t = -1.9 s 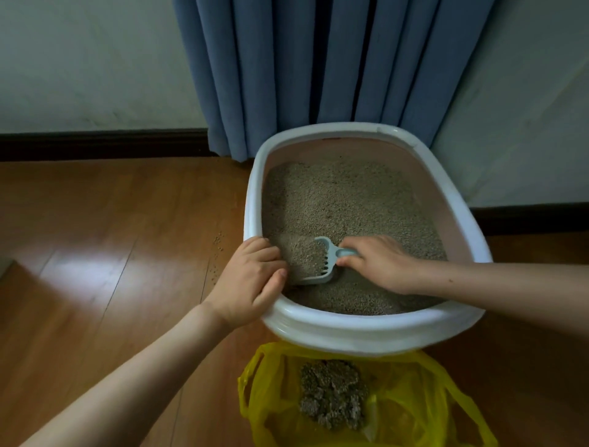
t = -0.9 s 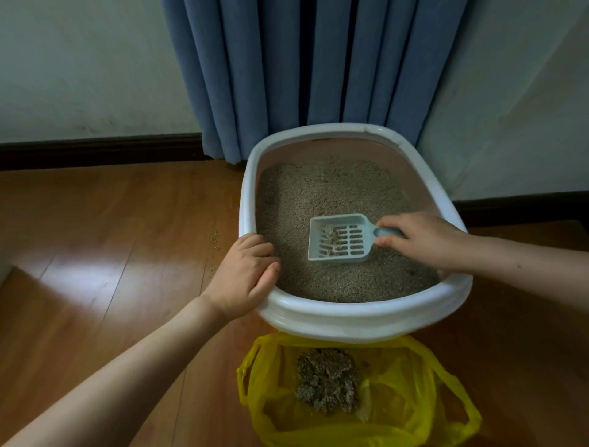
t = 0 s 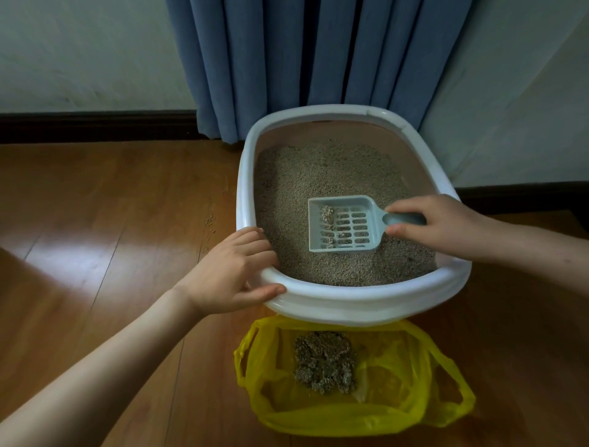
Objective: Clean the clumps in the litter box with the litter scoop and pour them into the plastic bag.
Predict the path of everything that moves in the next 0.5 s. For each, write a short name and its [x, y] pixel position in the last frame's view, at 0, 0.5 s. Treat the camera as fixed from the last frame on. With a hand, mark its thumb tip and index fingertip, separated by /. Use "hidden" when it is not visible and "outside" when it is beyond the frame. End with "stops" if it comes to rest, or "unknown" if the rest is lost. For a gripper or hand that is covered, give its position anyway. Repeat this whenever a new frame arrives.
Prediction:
light blue litter scoop: [361, 222] [377, 361]
right hand: [385, 228]/[378, 224] [409, 347]/[386, 326]

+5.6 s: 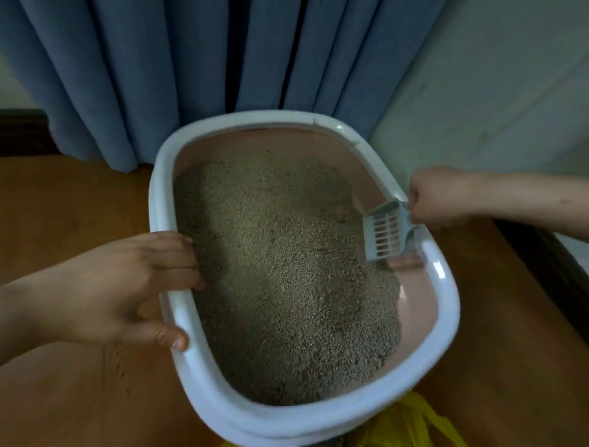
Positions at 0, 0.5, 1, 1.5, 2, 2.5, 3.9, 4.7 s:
light blue litter scoop: hidden [365, 212] [368, 222] [320, 251] [301, 275] [325, 273] [353, 317] outside

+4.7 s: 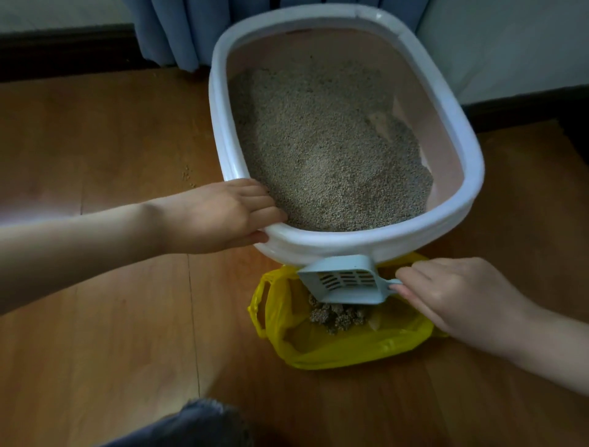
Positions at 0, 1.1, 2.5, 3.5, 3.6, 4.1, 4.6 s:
light blue litter scoop: [357, 282] [421, 147] [316, 144] [282, 159] [278, 151] [300, 103] [317, 81]
left hand: [271, 233]/[282, 215] [253, 230]/[273, 203] [257, 209]/[255, 178] [248, 193]/[244, 163] [249, 193]/[245, 164] [245, 186]/[247, 158] [236, 168]/[243, 144]
right hand: [398, 281]/[418, 295] [438, 140]/[454, 135] [335, 168]/[325, 166] [299, 144]/[300, 155] [295, 141]/[294, 155] [313, 127]/[300, 122] [340, 103]/[319, 108]

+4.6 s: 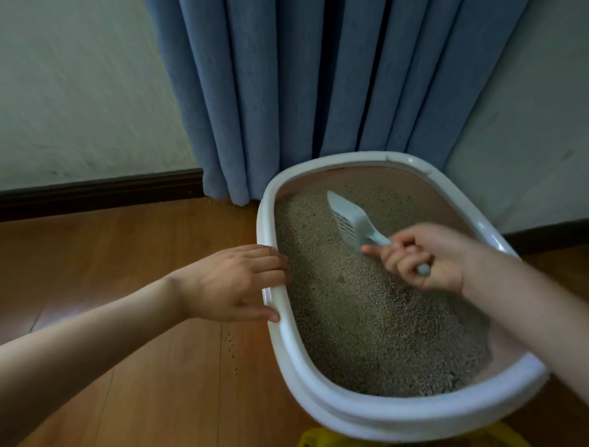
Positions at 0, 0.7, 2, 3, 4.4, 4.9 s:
light blue litter scoop: [361, 228] [330, 202] [344, 215] [384, 233] [335, 227] [312, 253]
left hand: [282, 313]/[288, 281] [278, 310]/[287, 278] [284, 300]/[289, 281] [303, 310]/[293, 310] [296, 298]/[290, 300] [289, 296]/[292, 289]
right hand: [384, 247]/[364, 252] [349, 188]/[352, 188] [377, 213]/[371, 222] [418, 234]/[418, 238] [357, 225]/[348, 223] [355, 274]/[337, 256]

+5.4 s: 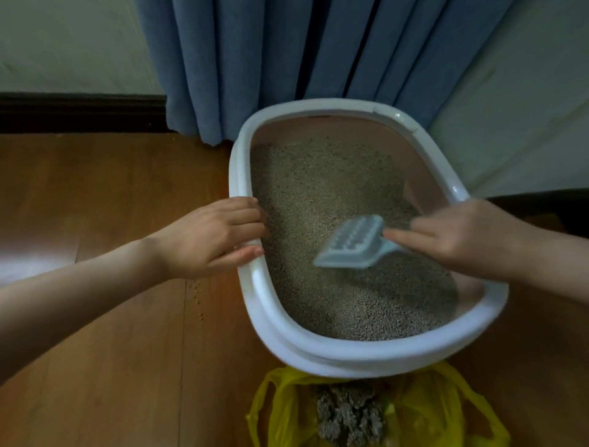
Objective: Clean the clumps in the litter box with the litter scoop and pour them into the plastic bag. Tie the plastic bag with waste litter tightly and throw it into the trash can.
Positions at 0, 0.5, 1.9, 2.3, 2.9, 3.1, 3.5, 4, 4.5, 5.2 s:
light blue litter scoop: [363, 243] [428, 253] hidden [378, 237] [413, 198] [407, 201] [428, 245] [426, 272] [414, 269] [429, 281]
left hand: [266, 242]/[265, 237] [267, 243]/[267, 240] [279, 260]/[275, 257] [280, 257]/[274, 259] [278, 257]/[272, 259] [277, 258]/[273, 259] [280, 259]/[272, 261] [298, 300]/[293, 294] [313, 315]/[301, 311] outside/[280, 423]
right hand: [438, 242]/[396, 229] [524, 254]/[463, 238] unknown

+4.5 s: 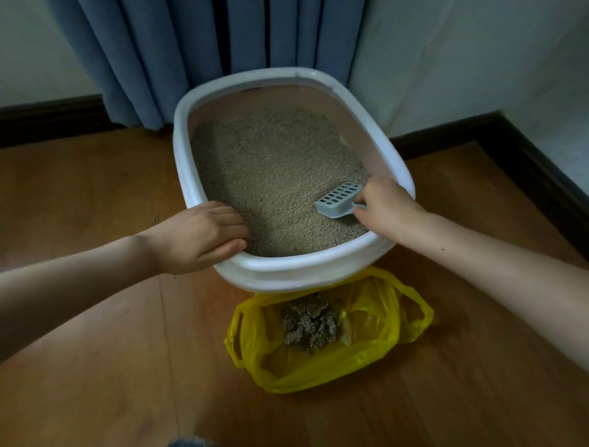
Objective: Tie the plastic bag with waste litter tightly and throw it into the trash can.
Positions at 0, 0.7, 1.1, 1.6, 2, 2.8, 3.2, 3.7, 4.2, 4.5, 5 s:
light blue litter scoop: [342, 200] [355, 206] stops
yellow plastic bag: [322, 332] [322, 332] [323, 332] [321, 337] [309, 337] hidden hidden hidden hidden hidden hidden
left hand: [248, 239]/[246, 245] [243, 355]/[246, 336] [264, 353]/[259, 336] [266, 334]/[256, 320] [243, 325]/[242, 322] unknown
right hand: [355, 202]/[357, 199] [386, 299]/[398, 274] [381, 305]/[387, 296] [359, 305]/[355, 289] [337, 306]/[335, 296] unknown

